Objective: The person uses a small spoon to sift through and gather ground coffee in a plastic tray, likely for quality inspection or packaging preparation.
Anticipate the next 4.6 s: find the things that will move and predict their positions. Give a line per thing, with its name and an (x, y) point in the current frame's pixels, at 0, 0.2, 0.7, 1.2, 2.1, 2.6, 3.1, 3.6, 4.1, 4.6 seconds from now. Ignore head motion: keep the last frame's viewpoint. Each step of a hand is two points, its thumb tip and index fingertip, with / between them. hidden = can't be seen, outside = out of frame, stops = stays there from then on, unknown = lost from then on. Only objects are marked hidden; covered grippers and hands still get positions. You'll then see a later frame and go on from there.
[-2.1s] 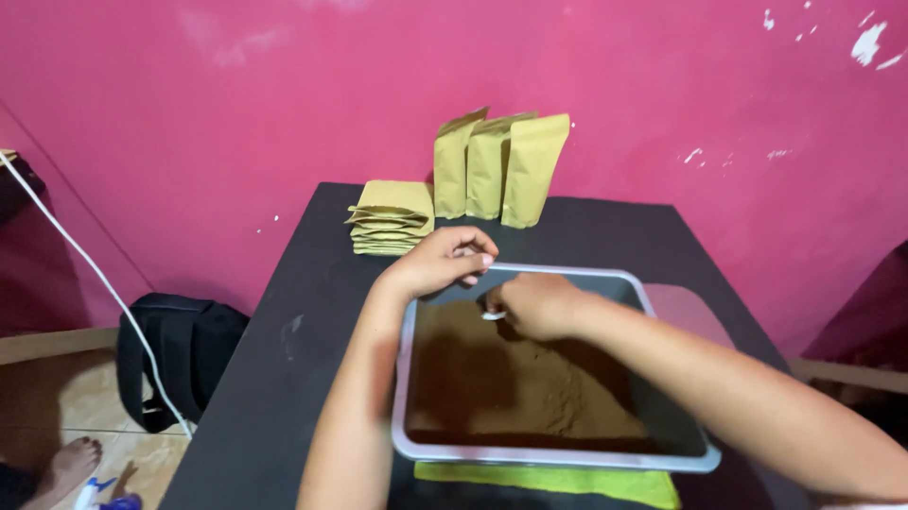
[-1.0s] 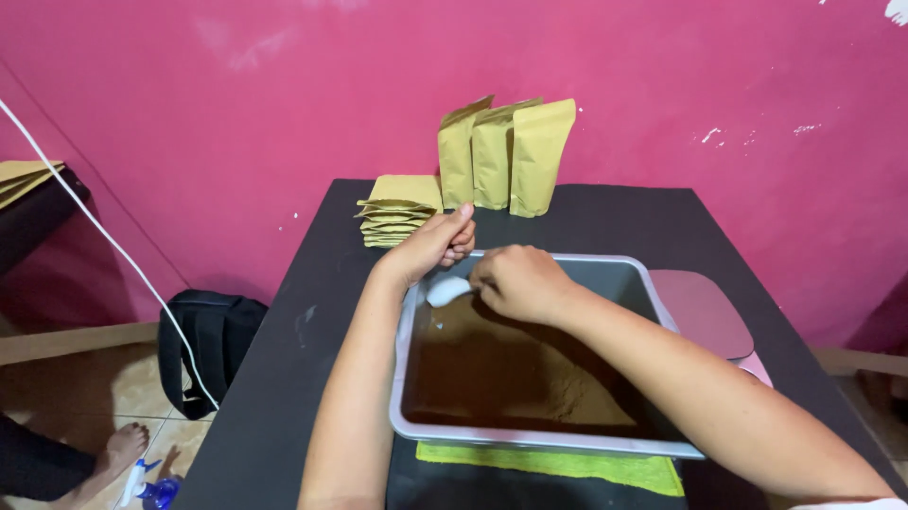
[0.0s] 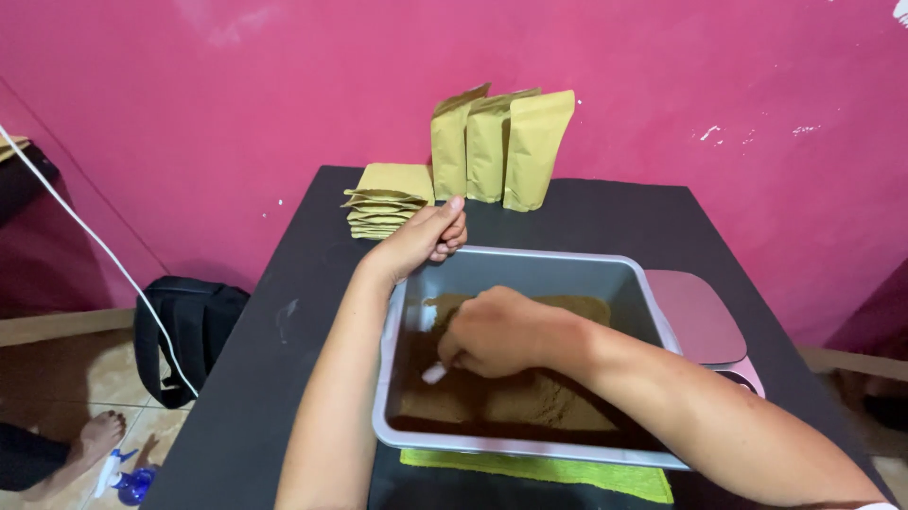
small white plastic spoon: (437, 371) (414, 380) (460, 383) (451, 316) (510, 325) (547, 299) (569, 351) (593, 409) (517, 352) (504, 349)
left hand: (460, 192)/(444, 235) (458, 195)/(444, 237) (460, 200)/(461, 241) (473, 262)/(464, 274) (360, 359)/(431, 331) (366, 348)/(433, 340) stops
right hand: (464, 347)/(453, 353) (458, 357)/(460, 365) (486, 373)/(489, 379) (482, 312)/(493, 316) (521, 327)/(531, 317) (569, 287)/(574, 294) (593, 299)/(601, 308) (617, 357)/(630, 354) (531, 352)/(549, 357) (514, 324)/(523, 334)

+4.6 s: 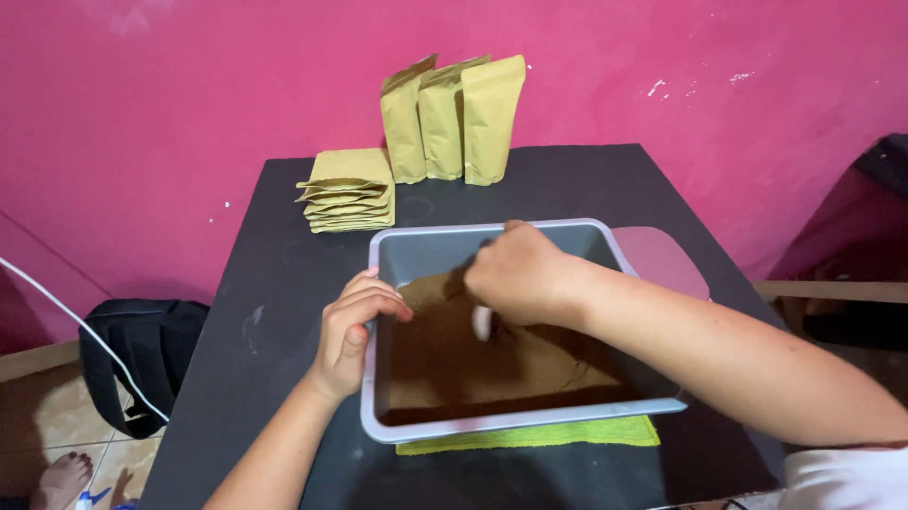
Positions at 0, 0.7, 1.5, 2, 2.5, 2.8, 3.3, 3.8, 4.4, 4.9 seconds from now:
small white plastic spoon: (484, 320) (433, 308) (436, 310) (439, 304) (438, 311) (437, 315) (437, 319) (458, 273) (479, 305) (466, 315)
left hand: (344, 335)/(409, 320) (379, 314)/(385, 295) (197, 279)/(187, 276) (203, 296)/(192, 317) (223, 303)/(215, 336) (222, 303)/(218, 337) (225, 301)/(217, 332) (341, 283)/(343, 298) (373, 305)/(372, 289) (376, 312)/(374, 280)
right hand: (491, 294)/(500, 302) (470, 297)/(445, 301) (463, 306)/(446, 307) (472, 300)/(450, 300) (465, 303)/(447, 300) (464, 311)/(452, 303) (470, 310)/(455, 306) (483, 272)/(477, 272) (498, 291)/(500, 286) (491, 315)/(486, 313)

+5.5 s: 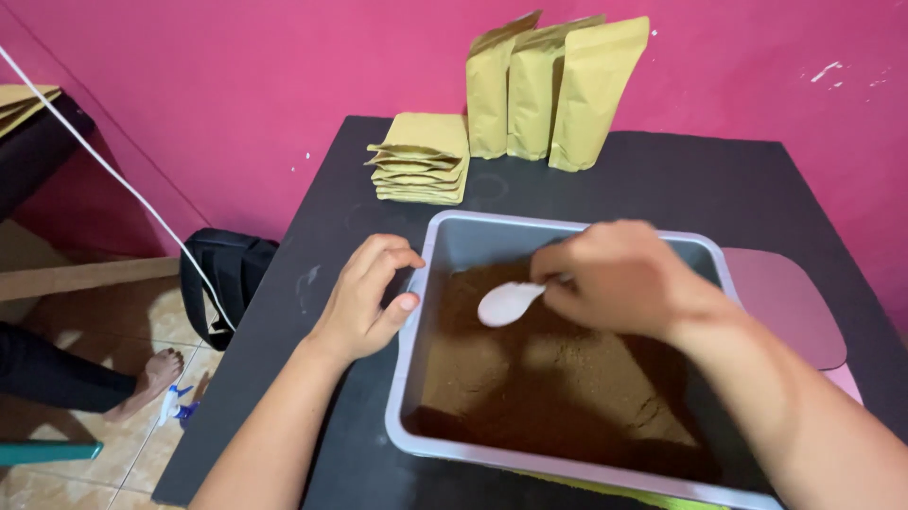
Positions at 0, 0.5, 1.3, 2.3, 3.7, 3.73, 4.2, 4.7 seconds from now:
small white plastic spoon: (519, 299) (542, 331) (518, 340) (533, 354) (540, 315) (540, 315) (529, 333) (527, 334)
left hand: (410, 298)/(423, 263) (421, 297)/(416, 261) (466, 310)/(465, 298) (493, 381)/(493, 376) (509, 329)/(503, 335) (509, 329)/(500, 334) (515, 334)/(493, 337) (514, 338)/(505, 337)
right hand: (552, 295)/(550, 288) (565, 315)/(569, 317) (549, 319)/(541, 323) (565, 326)/(556, 333) (566, 298)/(563, 304) (566, 297)/(563, 303) (558, 313)/(551, 318) (562, 313)/(545, 320)

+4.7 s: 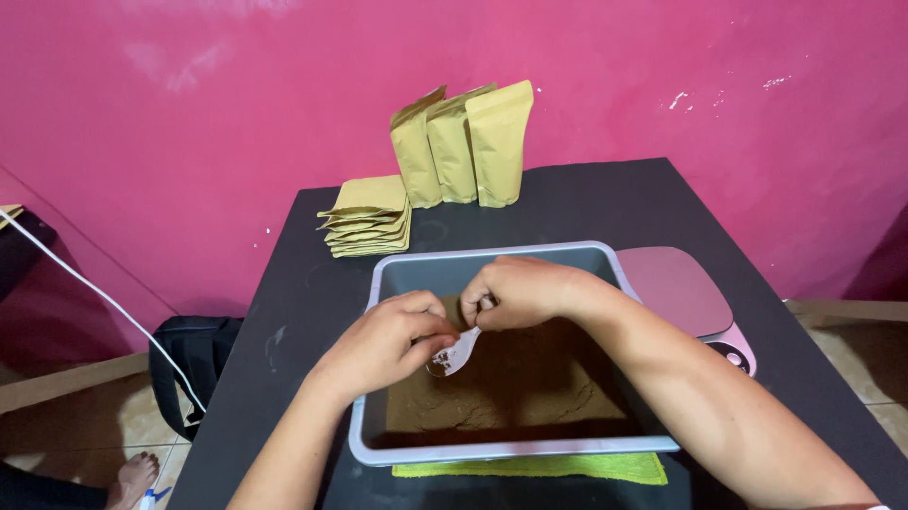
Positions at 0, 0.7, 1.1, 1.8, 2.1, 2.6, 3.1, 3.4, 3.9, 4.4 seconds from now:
small white plastic spoon: (463, 346) (480, 297) (486, 286) (467, 297) (469, 300) (469, 301) (466, 304) (463, 301) (462, 300) (466, 293)
left hand: (447, 349)/(441, 350) (448, 335)/(435, 337) (446, 328)/(430, 343) (440, 319)/(447, 327) (443, 322)/(448, 324) (439, 327)/(444, 326) (434, 322)/(442, 316) (433, 325)/(438, 316) (431, 326)/(432, 322) (439, 318)/(434, 329)
right hand: (487, 323)/(477, 332) (507, 282)/(504, 279) (507, 278)/(506, 274) (490, 290)/(488, 290) (490, 292)/(490, 293) (492, 294)/(488, 293) (489, 294)/(487, 296) (490, 285)/(487, 291) (492, 287)/(483, 294) (497, 281)/(492, 287)

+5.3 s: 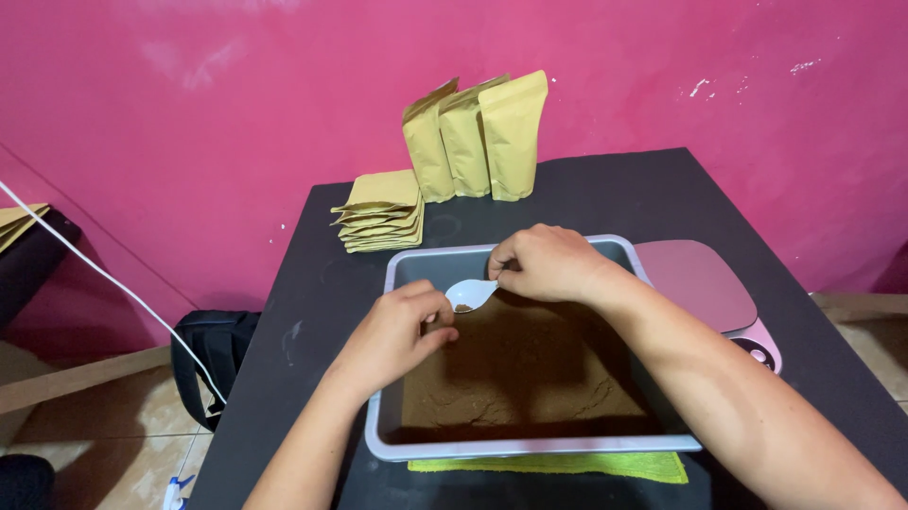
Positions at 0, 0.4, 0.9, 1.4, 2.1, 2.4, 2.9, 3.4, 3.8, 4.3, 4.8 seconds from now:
small white plastic spoon: (477, 292) (474, 291) (468, 290) (459, 300) (460, 307) (461, 307) (460, 313) (458, 315) (460, 318) (457, 323) (527, 279)
left hand: (455, 333)/(438, 338) (456, 330)/(433, 342) (456, 336)/(439, 340) (444, 323)/(443, 331) (447, 332)/(436, 347) (439, 337)/(446, 334) (440, 338)/(444, 333) (438, 323)/(427, 334) (439, 330)/(439, 335) (432, 323)/(436, 322) (419, 309)/(407, 345)
right hand: (507, 277)/(505, 282) (505, 281)/(499, 282) (505, 277)/(489, 277) (489, 285)/(476, 288) (487, 293)/(475, 296) (489, 293)/(475, 296) (489, 298)/(475, 301) (488, 300)/(476, 301) (489, 305)/(476, 305) (486, 308)/(473, 307) (542, 261)/(540, 259)

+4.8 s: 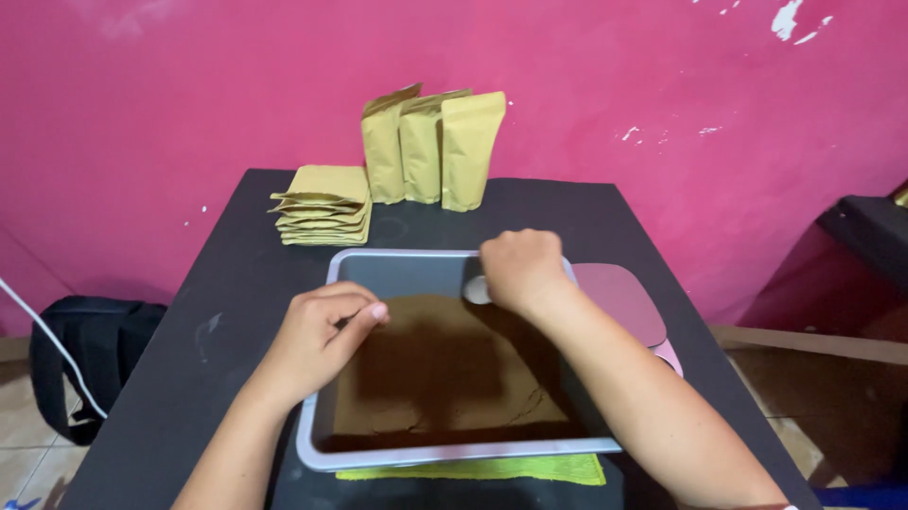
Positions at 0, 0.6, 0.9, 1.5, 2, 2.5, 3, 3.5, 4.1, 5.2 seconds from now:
small white plastic spoon: (480, 289) (457, 317) (459, 347) (427, 310) (430, 299) stops
left hand: (381, 309)/(364, 346) (382, 314)/(383, 329) (386, 315)/(385, 330) (392, 316)/(393, 327) (415, 400)/(423, 390) (420, 399)/(422, 386) (425, 400)/(430, 385) (446, 362)/(433, 364) (449, 350)/(434, 349) (459, 372)/(450, 369)
right hand: (496, 273)/(493, 271) (483, 306)/(485, 300) (475, 334)/(477, 325) (454, 300)/(448, 299) (461, 291)/(459, 290) (460, 295)/(458, 295) stops

